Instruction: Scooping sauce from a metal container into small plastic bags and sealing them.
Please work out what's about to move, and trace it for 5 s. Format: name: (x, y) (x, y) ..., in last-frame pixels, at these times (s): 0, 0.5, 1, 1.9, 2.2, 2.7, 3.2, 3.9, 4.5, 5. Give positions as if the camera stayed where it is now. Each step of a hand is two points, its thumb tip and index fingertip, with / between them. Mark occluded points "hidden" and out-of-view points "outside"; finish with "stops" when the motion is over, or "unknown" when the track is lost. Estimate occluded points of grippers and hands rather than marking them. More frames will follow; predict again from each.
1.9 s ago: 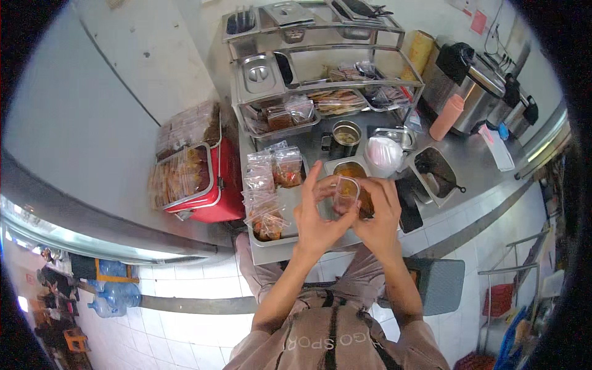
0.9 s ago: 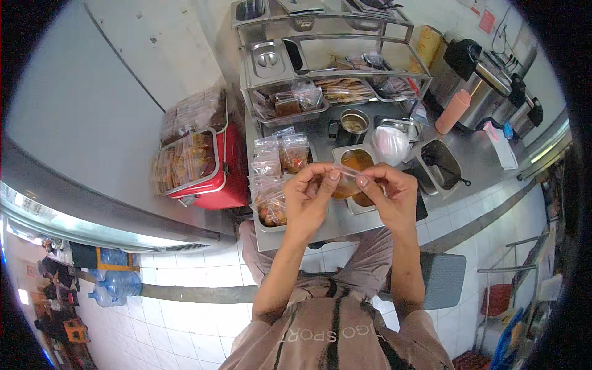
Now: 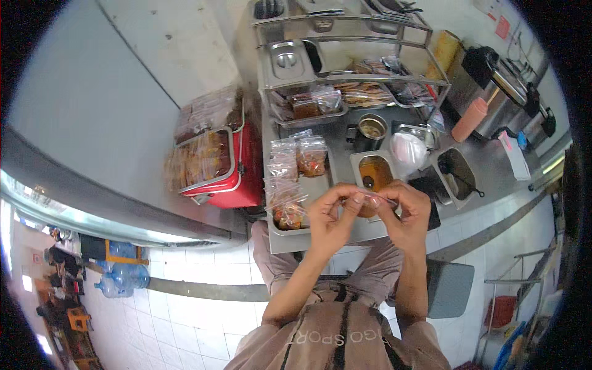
small clear zip bag: (368, 203) (350, 221) (330, 192) (312, 168) stops
small clear zip bag: hidden hidden hidden hidden (412, 149) (365, 197) (322, 210) (328, 216) (329, 215) (339, 213)
left hand: (357, 195)/(361, 191) (347, 214)/(347, 214) (278, 198)/(286, 187) (273, 219)/(276, 210) (282, 217)/(286, 209) (345, 208)/(347, 199) (324, 221)/(322, 217) (333, 230)/(330, 227) (329, 230)/(326, 229) (326, 214)/(314, 188)
right hand: (373, 201)/(378, 198) (362, 217)/(367, 212) (339, 190)/(339, 185) (408, 154)/(413, 146) (415, 147)/(416, 143) (374, 198)/(377, 189) (331, 216)/(337, 202) (335, 224)/(336, 211) (344, 217)/(343, 204) (361, 214)/(364, 205)

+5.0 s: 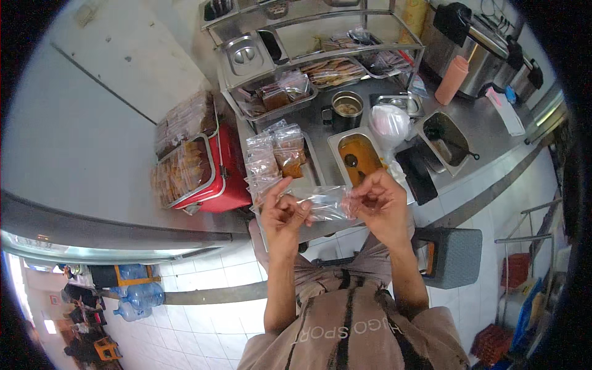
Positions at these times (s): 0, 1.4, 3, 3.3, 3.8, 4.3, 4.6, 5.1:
black ladle: hidden (378, 189) (394, 170) (391, 173) (396, 175) (410, 148) stops
small clear zip bag: (324, 203) (337, 220) (333, 168) (330, 164) (331, 160) (361, 154) stops
left hand: (311, 206)/(295, 181) (342, 232)/(337, 205) (342, 176)/(326, 155) (339, 174)/(321, 149) (342, 168)/(324, 146) (371, 163)/(353, 139) stops
right hand: (347, 200)/(349, 190) (389, 208)/(395, 197) (414, 192)/(411, 200) (413, 194)/(409, 203) (420, 196)/(418, 206) (450, 170)/(446, 186) stops

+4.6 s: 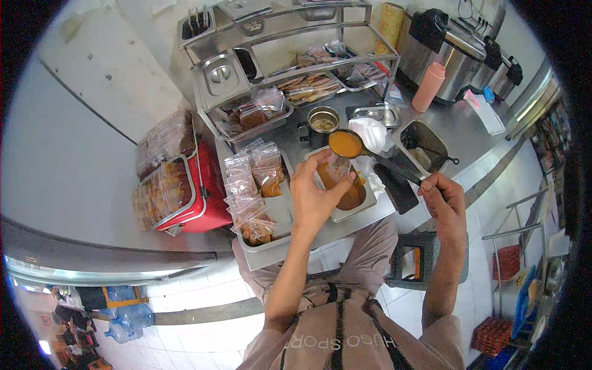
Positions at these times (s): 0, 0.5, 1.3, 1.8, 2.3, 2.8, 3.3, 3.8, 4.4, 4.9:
black ladle: (384, 162) (384, 162) (385, 163) (384, 165) (382, 172) (379, 177) (388, 156) (365, 188) (380, 175) (382, 164)
small clear zip bag: (338, 168) (337, 169) (337, 170) (337, 169) (334, 168) (334, 169) (332, 166) (309, 166) (310, 168) (326, 170)
left hand: (349, 176)/(329, 153) (348, 174)/(327, 151) (348, 174)/(329, 150) (346, 173)/(327, 150) (344, 175)/(327, 151) (344, 176)/(325, 154) (341, 175)/(322, 155) (320, 173)/(299, 155) (319, 175)/(299, 157) (335, 177)/(315, 157)
right hand: (424, 181)/(423, 196) (424, 180)/(424, 194) (424, 182)/(426, 190) (423, 184)/(427, 188) (421, 194)/(426, 191) (418, 200)/(424, 194) (427, 178)/(427, 185) (383, 197)/(390, 197) (410, 183)/(410, 191) (419, 179)/(421, 183)

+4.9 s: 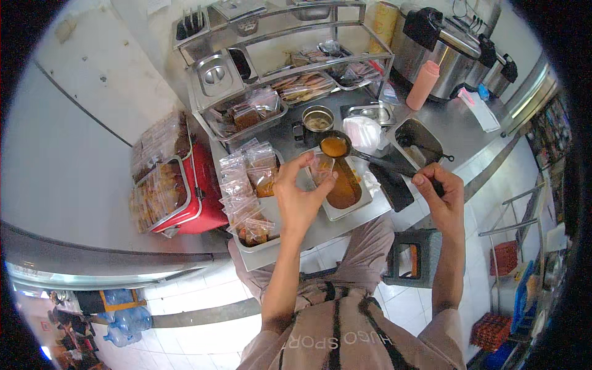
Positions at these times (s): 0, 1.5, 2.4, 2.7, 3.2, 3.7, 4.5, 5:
black ladle: (377, 162) (361, 185) hidden hidden hidden hidden hidden (353, 199)
small clear zip bag: (321, 169) (322, 169) (339, 187) (339, 190) (330, 200) (306, 208) (275, 180) (268, 179)
left hand: (330, 176)/(310, 156) (331, 178)/(312, 157) (329, 176)/(326, 167) (331, 177)/(330, 177) (334, 184)/(330, 185) (310, 194)/(306, 196) (205, 238)/(206, 226) (228, 227)/(226, 218)
right hand: (414, 176)/(417, 180) (383, 195)/(389, 194) (346, 178)/(347, 171) (347, 181)/(351, 176) (339, 190)/(345, 185) (332, 195)/(332, 191) (285, 176)/(285, 171) (365, 136)/(366, 127)

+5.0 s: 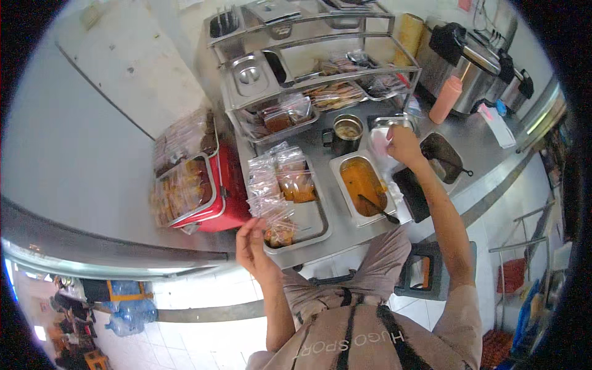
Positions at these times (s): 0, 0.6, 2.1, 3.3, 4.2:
small clear zip bag: hidden (397, 140) (305, 212) (350, 218) (324, 232)
left hand: (254, 228)/(252, 220) (274, 223)/(274, 215) (308, 224)/(303, 227) (336, 227)/(303, 195) (334, 245)/(322, 216)
right hand: (388, 146)/(390, 138) (400, 136)/(402, 130) (323, 214)/(322, 193) (365, 212)/(357, 195) (395, 216)/(413, 197)

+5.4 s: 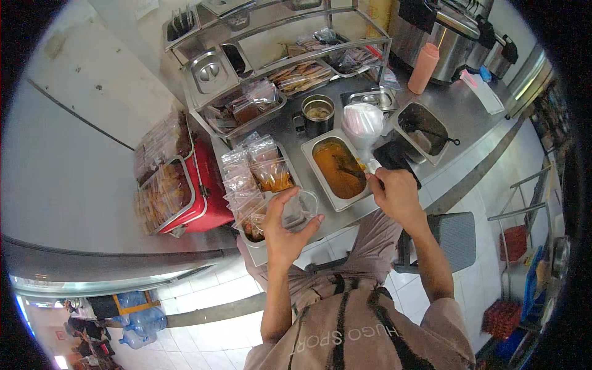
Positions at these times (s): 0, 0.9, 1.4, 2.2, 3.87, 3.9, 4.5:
black ladle: (361, 175) (359, 176) (369, 170) (375, 172) (383, 144) (383, 144) (381, 151)
small clear zip bag: (299, 209) (302, 189) (308, 168) (302, 163) (333, 152) stops
left hand: (317, 217)/(297, 191) (317, 196)/(296, 173) (319, 176)/(297, 152) (317, 168)/(294, 146) (352, 155)/(325, 133) stops
right hand: (370, 177)/(378, 183) (381, 187)/(381, 204) (391, 189)/(393, 205) (399, 188)/(403, 206) (414, 167)/(420, 179) (414, 167)/(420, 179) (411, 175)/(420, 177)

